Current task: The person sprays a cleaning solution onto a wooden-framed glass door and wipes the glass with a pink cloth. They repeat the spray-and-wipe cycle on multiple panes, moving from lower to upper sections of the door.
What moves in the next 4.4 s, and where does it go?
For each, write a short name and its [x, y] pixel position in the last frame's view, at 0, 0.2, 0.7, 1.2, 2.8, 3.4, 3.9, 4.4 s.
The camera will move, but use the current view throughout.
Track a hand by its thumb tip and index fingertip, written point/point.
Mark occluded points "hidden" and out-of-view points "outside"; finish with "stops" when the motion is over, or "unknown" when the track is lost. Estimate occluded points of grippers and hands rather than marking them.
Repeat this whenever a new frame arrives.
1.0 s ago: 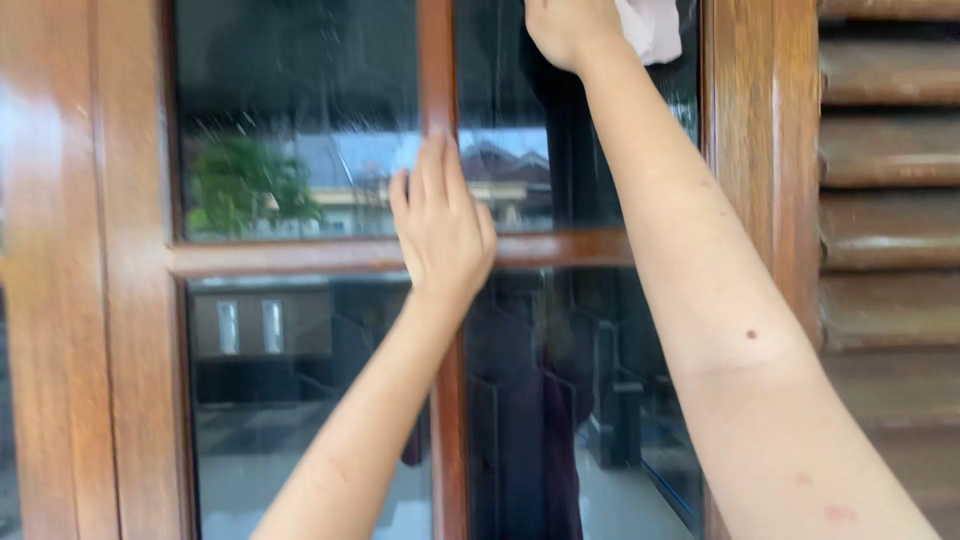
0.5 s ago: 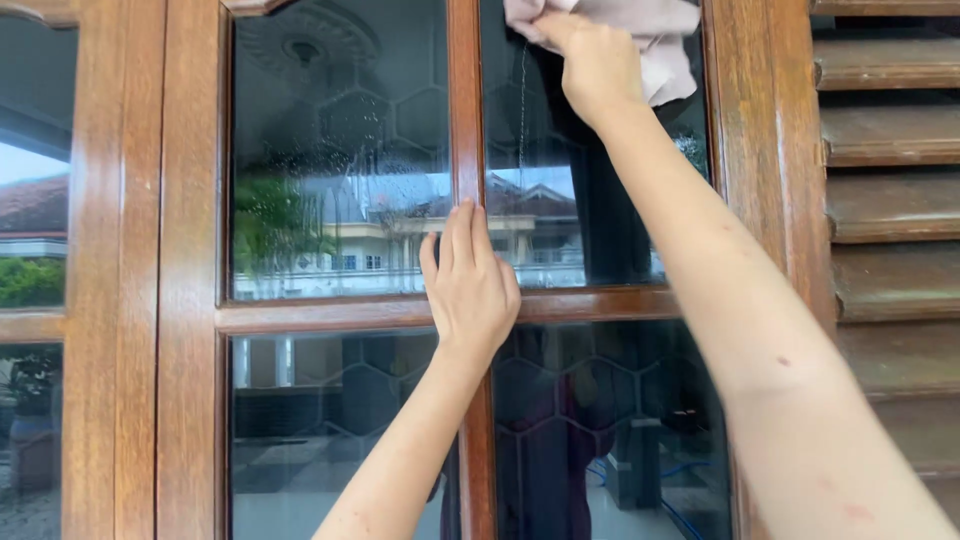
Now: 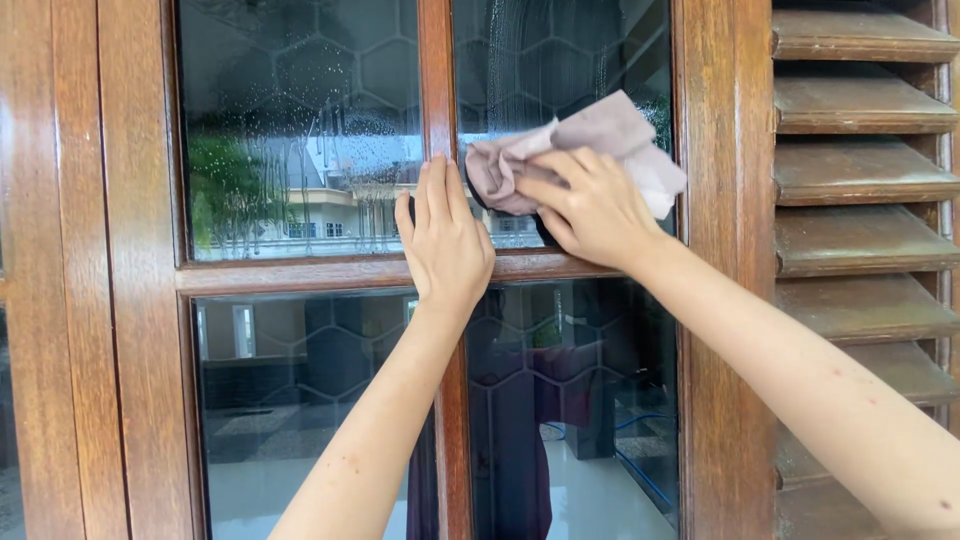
pink cloth: [578, 158] [573, 145] [557, 164] hidden [548, 208] [548, 166] [347, 203] hidden
left hand: [472, 218]/[446, 161] [473, 220]/[450, 161] [470, 220]/[446, 160] [462, 221]/[445, 164] [456, 255]/[444, 205] [425, 259]/[414, 200] [212, 243]/[181, 195] [206, 254]/[176, 208]
right hand: [546, 206]/[524, 184] [535, 193]/[517, 162] [526, 174]/[509, 168] unknown

